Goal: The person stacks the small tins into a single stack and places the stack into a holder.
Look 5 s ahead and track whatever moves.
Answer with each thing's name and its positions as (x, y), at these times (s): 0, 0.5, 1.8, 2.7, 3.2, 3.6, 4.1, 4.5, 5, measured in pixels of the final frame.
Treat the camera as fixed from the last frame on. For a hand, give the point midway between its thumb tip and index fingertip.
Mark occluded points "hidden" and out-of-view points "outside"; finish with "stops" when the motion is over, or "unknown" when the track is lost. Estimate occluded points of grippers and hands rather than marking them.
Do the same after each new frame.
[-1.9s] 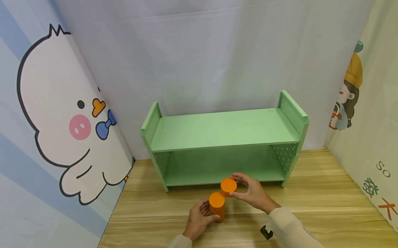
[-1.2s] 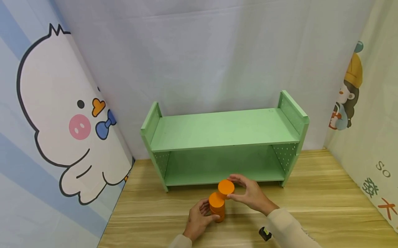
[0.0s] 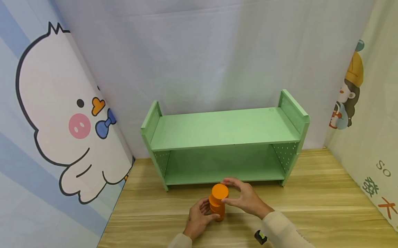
right hand: (218, 185) (216, 187) (217, 187) (220, 198) (217, 201) stops

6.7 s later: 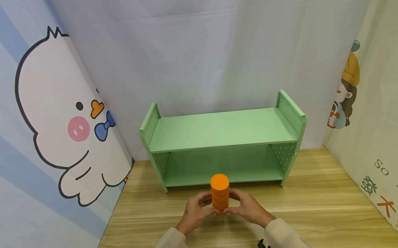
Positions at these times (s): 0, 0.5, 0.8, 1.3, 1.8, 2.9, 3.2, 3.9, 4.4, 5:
small round orange tin: (220, 185) (221, 180) (222, 174) (222, 165) (221, 153) (220, 129) (221, 123) (221, 112) (220, 108) (220, 103)
stack of three orange tins: (220, 202) (222, 198) (222, 193) (223, 186) (222, 176) (222, 154) (221, 149) (222, 137) (221, 132) (221, 128)
left hand: (214, 196) (216, 193) (216, 189) (216, 183) (216, 174) (215, 155) (215, 149) (216, 138) (215, 133) (215, 129)
right hand: (219, 196) (220, 193) (220, 189) (221, 183) (221, 174) (221, 154) (221, 147) (221, 137) (220, 132) (220, 128)

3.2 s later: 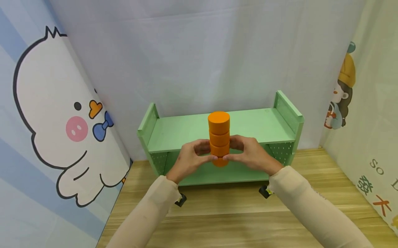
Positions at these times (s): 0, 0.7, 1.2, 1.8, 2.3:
small round orange tin: (219, 123) (219, 112) (218, 108) (218, 104) (218, 102)
stack of three orange tins: (220, 149) (220, 137) (219, 132) (219, 128) (218, 126)
left hand: (213, 149) (214, 138) (213, 134) (213, 129) (213, 127)
right hand: (219, 147) (219, 137) (218, 132) (218, 129) (218, 127)

